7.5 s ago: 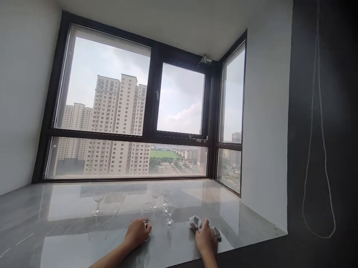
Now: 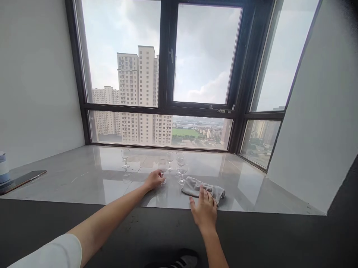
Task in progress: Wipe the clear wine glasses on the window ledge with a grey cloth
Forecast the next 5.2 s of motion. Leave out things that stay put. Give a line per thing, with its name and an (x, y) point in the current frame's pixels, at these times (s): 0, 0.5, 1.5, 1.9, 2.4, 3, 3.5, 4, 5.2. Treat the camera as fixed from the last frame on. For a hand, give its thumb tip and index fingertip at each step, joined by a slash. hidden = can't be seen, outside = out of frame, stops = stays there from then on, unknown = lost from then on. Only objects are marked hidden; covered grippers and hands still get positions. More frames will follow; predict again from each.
clear wine glass: (162, 171) (163, 169) (169, 164) stops
clear wine glass: (125, 159) (125, 159) (125, 159) (125, 159) (125, 159) (125, 159) (125, 159) (125, 157) (162, 181)
left hand: (164, 178)/(164, 176) (163, 177)/(162, 177) (167, 183)/(172, 176) (168, 181)/(172, 175) (172, 182)/(172, 174) (167, 177)/(167, 177) (128, 166)/(127, 166) (133, 168)/(131, 167) (167, 191)/(169, 190)

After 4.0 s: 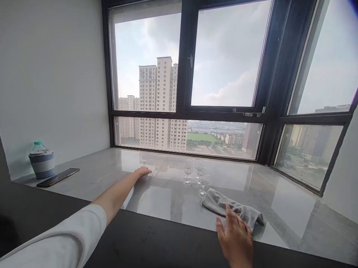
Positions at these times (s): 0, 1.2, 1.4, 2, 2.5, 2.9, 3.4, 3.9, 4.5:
grey cloth: (232, 210) (229, 216) (227, 216) (230, 218) (229, 219) (228, 218) (235, 230) (235, 230) (217, 210)
clear wine glass: (144, 162) (182, 193) (181, 191) stops
left hand: (151, 173)/(148, 172) (186, 204)/(188, 203) (184, 201)/(184, 204) (183, 199)/(184, 201) (185, 199)/(185, 200) (185, 199)/(185, 201) (185, 199)/(185, 200) (185, 198)/(185, 200) (185, 202)/(186, 203)
right hand: (221, 219)/(227, 206) (211, 217)/(222, 205) (210, 216)/(220, 212) (227, 225)/(227, 210) (228, 226)/(228, 212) (227, 225)/(228, 210) (218, 220)/(221, 202) (218, 261)/(215, 230) (220, 214)/(229, 204)

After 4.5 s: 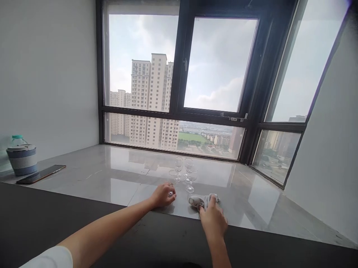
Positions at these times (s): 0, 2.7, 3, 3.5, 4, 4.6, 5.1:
grey cloth: (202, 202) (172, 190) (173, 191) (176, 179) (176, 183) (177, 192) (200, 211)
clear wine glass: (171, 183) hidden hidden hidden hidden (158, 177) (164, 178)
left hand: (175, 196)/(175, 197) (176, 203)/(180, 200) (176, 204)/(179, 199) (174, 196)/(177, 196) unknown
right hand: (204, 205)/(212, 197) (168, 176)/(170, 166) (170, 181)/(170, 166) (179, 166)/(180, 157) (185, 173)/(187, 168) (185, 182)/(189, 173) (210, 203)/(210, 192)

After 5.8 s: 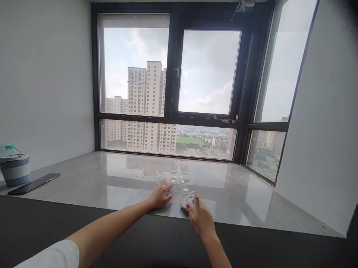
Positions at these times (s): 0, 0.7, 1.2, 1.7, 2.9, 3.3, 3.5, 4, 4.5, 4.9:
grey cloth: (189, 203) (199, 203) stops
clear wine glass: (173, 171) (173, 171) (173, 171) (173, 171) (173, 171) (173, 171) (174, 172) (166, 175) (136, 176) (131, 171)
clear wine glass: (162, 179) (170, 182) (163, 177) (137, 166) stops
left hand: (172, 196)/(175, 184) (176, 198)/(178, 190) (171, 190)/(173, 187) (142, 175)/(140, 171) (153, 183)/(149, 188) (169, 181)/(166, 185) (172, 183)/(169, 179) (166, 184)/(166, 183) (137, 184)/(136, 184) (131, 180)/(130, 181)
right hand: (191, 204)/(193, 192) (203, 207)/(206, 193) (203, 207)/(207, 194) (204, 209)/(206, 196) (204, 210)/(204, 198) (204, 210)/(204, 197) (204, 210)/(204, 197) (204, 211)/(204, 198) stops

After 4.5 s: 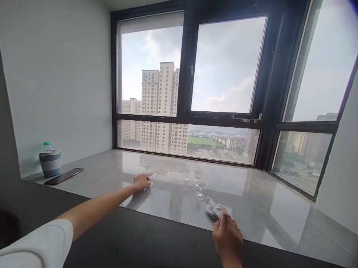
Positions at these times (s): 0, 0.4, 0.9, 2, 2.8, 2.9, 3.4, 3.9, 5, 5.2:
clear wine glass: (149, 175) (144, 170) stops
clear wine glass: (201, 188) (201, 188) (201, 188) (201, 188) (202, 189) (199, 188) (172, 191) (137, 181) (135, 176) (136, 175)
left hand: (150, 183)/(148, 183) (144, 179)/(143, 179) (144, 176)/(143, 178) (147, 178)/(145, 182) (203, 191)/(200, 192) (200, 193)/(197, 193) (173, 199)/(172, 199) (139, 187)/(137, 188) (138, 180)/(136, 182) (138, 180)/(136, 182)

